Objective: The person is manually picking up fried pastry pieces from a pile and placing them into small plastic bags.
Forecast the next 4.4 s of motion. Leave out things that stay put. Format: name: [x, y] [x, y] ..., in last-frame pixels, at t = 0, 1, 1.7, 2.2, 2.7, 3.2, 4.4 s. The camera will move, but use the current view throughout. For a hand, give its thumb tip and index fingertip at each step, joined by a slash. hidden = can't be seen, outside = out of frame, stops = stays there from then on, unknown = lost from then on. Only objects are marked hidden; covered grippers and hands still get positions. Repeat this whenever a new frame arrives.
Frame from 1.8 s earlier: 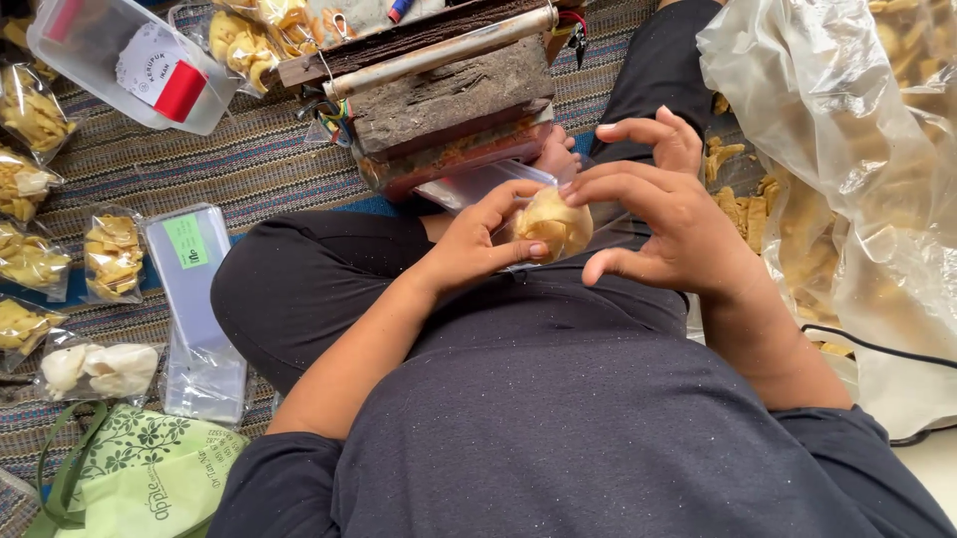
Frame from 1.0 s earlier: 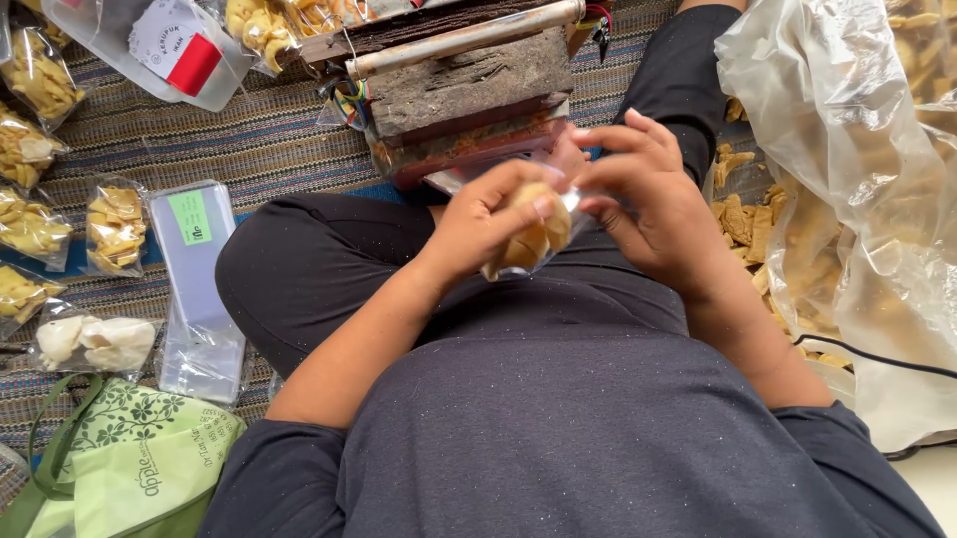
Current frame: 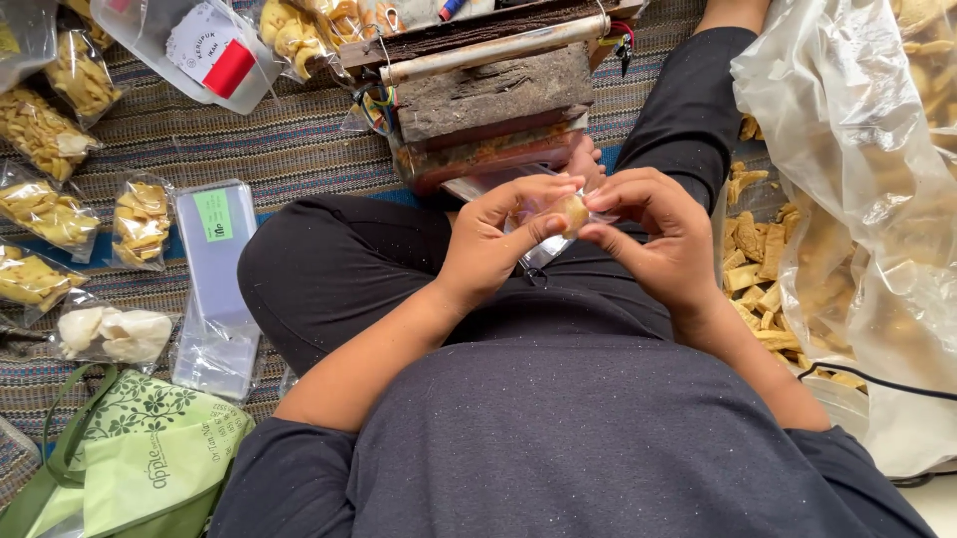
clear bag of curled pastry: [559, 217] [589, 243] [557, 223] [545, 197] [544, 208] [523, 161] [514, 149]
left hand: [572, 221]/[571, 189] [532, 260]/[525, 240] [509, 200]/[505, 187] [512, 188]/[511, 174] [505, 176]/[504, 172] [468, 98]/[470, 102] [457, 78]/[447, 96]
right hand: [581, 227]/[594, 204] [671, 268]/[688, 257] [624, 203]/[657, 198] [578, 192]/[588, 172] [583, 178]/[595, 181] [560, 88]/[558, 94] [551, 66]/[552, 76]

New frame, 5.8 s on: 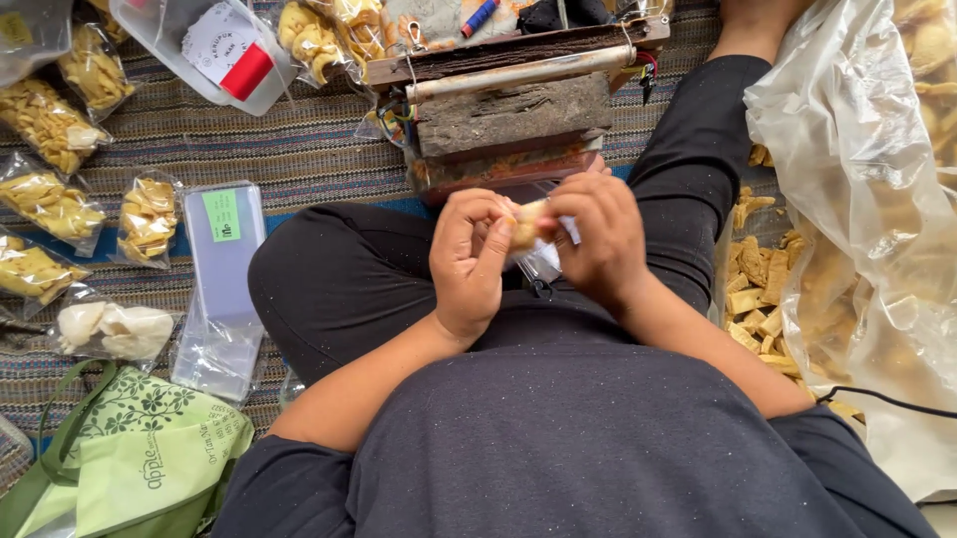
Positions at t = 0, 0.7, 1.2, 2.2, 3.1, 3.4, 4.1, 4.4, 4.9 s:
clear bag of curled pastry: [526, 224] [512, 257] [510, 242] hidden hidden hidden hidden hidden hidden
small clear plastic bag: hidden hidden hidden [517, 229] [518, 223] [468, 242] [473, 223] [488, 225] [537, 263]
left hand: [510, 217]/[510, 220] [490, 233]/[490, 238] [516, 238]/[490, 214] [523, 238]/[516, 234] [498, 239]/[492, 229] [456, 248]/[437, 229] [470, 263]/[467, 209] [481, 271]/[492, 225] [530, 284]/[577, 234]
right hand: [533, 215]/[545, 204] [583, 245]/[610, 245] [549, 289]/[546, 253] [533, 279]/[547, 229] [598, 209]/[630, 185] [723, 204]/[717, 196] [739, 246]/[793, 207] [747, 237]/[801, 223] [799, 221]/[763, 181]

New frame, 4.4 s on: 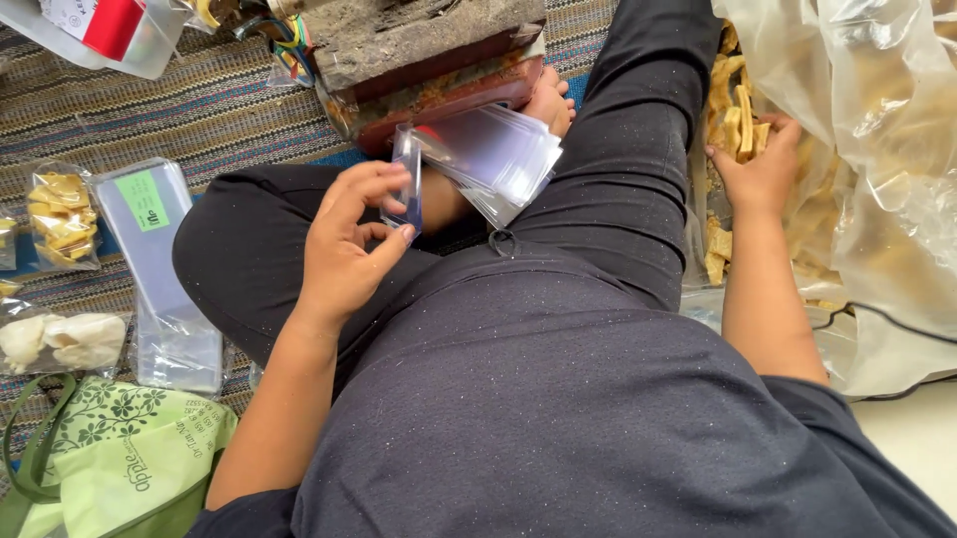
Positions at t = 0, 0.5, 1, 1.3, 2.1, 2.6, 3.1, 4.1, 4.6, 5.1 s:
small clear plastic bag: [404, 182] [458, 216] [563, 233] [533, 230] [501, 201] [550, 211] [502, 152] [513, 159] [503, 153] [497, 150]
bunch of long fried pastry sticks: [740, 126] [720, 125] [788, 237] [602, 236] [496, 208] [541, 210] [503, 183] [504, 191] [497, 181] [493, 174]
left hand: [409, 235]/[407, 182] [458, 241]/[492, 175] [528, 262]/[572, 201] [515, 260]/[555, 189] [487, 244]/[507, 168] [540, 281]/[522, 146] [502, 232]/[505, 171] [509, 219]/[514, 164] [506, 217]/[505, 157] [503, 204]/[496, 160]
right hand: [713, 150]/[767, 124] [754, 120]/[712, 81] [781, 252]/[781, 234] [574, 275]/[551, 177] [503, 277]/[525, 183] [561, 209]/[583, 211] [738, 171]/[745, 127] [758, 143]/[757, 116] [753, 160]/[748, 143] [753, 128]/[765, 93]

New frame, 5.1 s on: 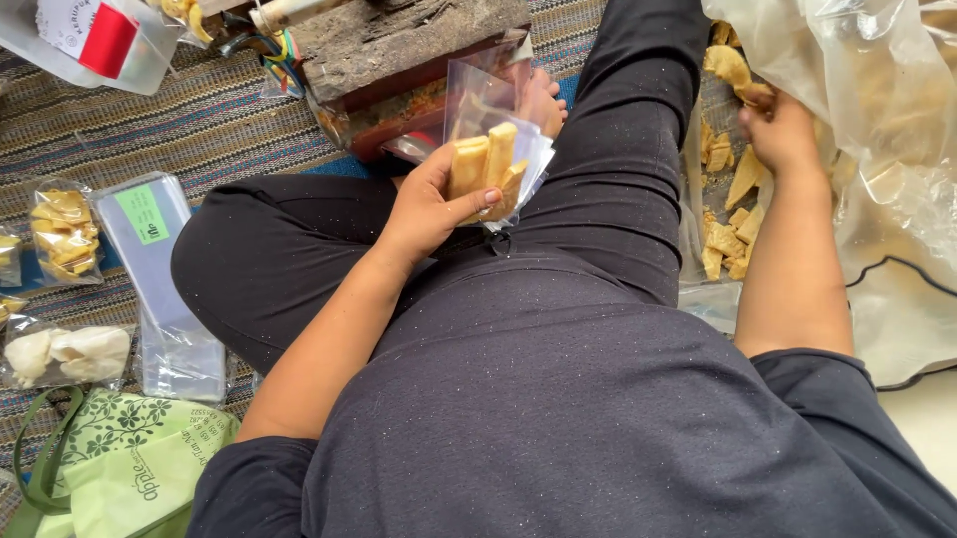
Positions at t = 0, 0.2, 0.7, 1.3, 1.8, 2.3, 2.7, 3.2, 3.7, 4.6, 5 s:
small clear plastic bag: [487, 146] [494, 143] [497, 152] [523, 195] [520, 177] [532, 208] [523, 229] [561, 237] [515, 261] [493, 238] [474, 215]
bunch of long fried pastry sticks: [484, 170] [486, 167] [486, 174] [495, 202] [489, 198] [539, 240] [515, 237] [571, 276] [521, 274] [485, 244] [465, 221]
small square fried pastry piece: hidden [718, 151] [736, 133] [543, 177] [528, 175] [528, 191] [507, 230] [559, 227] [505, 264] [473, 246] [467, 214]
left hand: [494, 200]/[487, 156] [497, 200]/[490, 149] [496, 209]/[489, 164] [508, 244]/[514, 180] [504, 232]/[502, 175] [462, 211]/[455, 158] [471, 241]/[467, 230] [469, 261]/[454, 226] [477, 262]/[470, 252] [437, 245]/[400, 215] [437, 216]/[429, 204]
right hand: [749, 117]/[761, 81] [714, 172]/[728, 114] [721, 150]/[738, 130] [597, 238]/[513, 165] [608, 177]/[624, 112] [559, 213]/[572, 206] [589, 243]/[598, 233] [590, 266]/[601, 253] [579, 279]/[588, 269] [580, 216]/[622, 196] [543, 205]/[551, 166]

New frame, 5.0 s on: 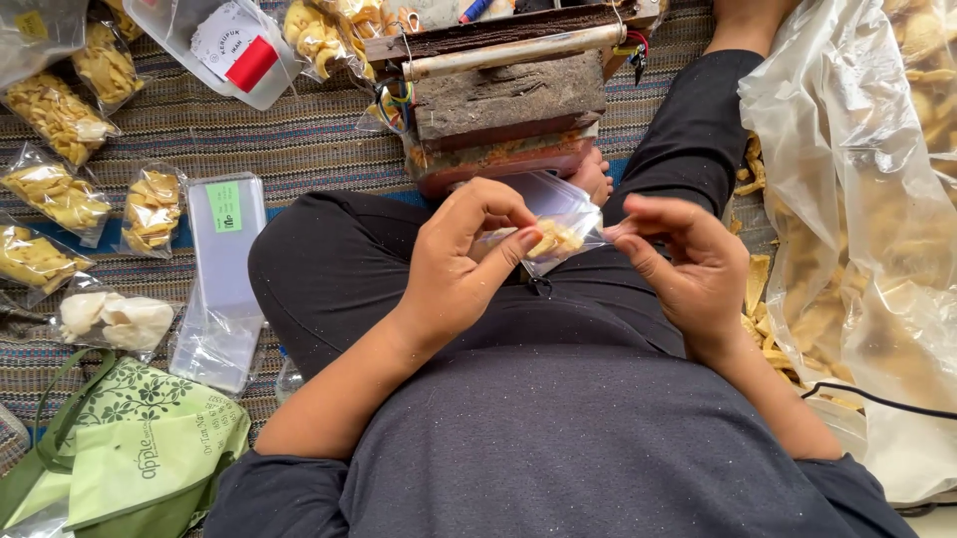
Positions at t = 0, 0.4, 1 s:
small clear plastic bag: [559, 236] [592, 277] [594, 277]
bunch of long fried pastry sticks: [550, 241] [577, 272] [585, 277]
small square fried pastry piece: [553, 235] [573, 268] [575, 269]
left hand: [537, 228]/[534, 216] [559, 283]/[544, 260] [555, 284]/[549, 274]
right hand: [615, 242]/[629, 209] [649, 290]/[663, 277] [680, 275]/[720, 270]

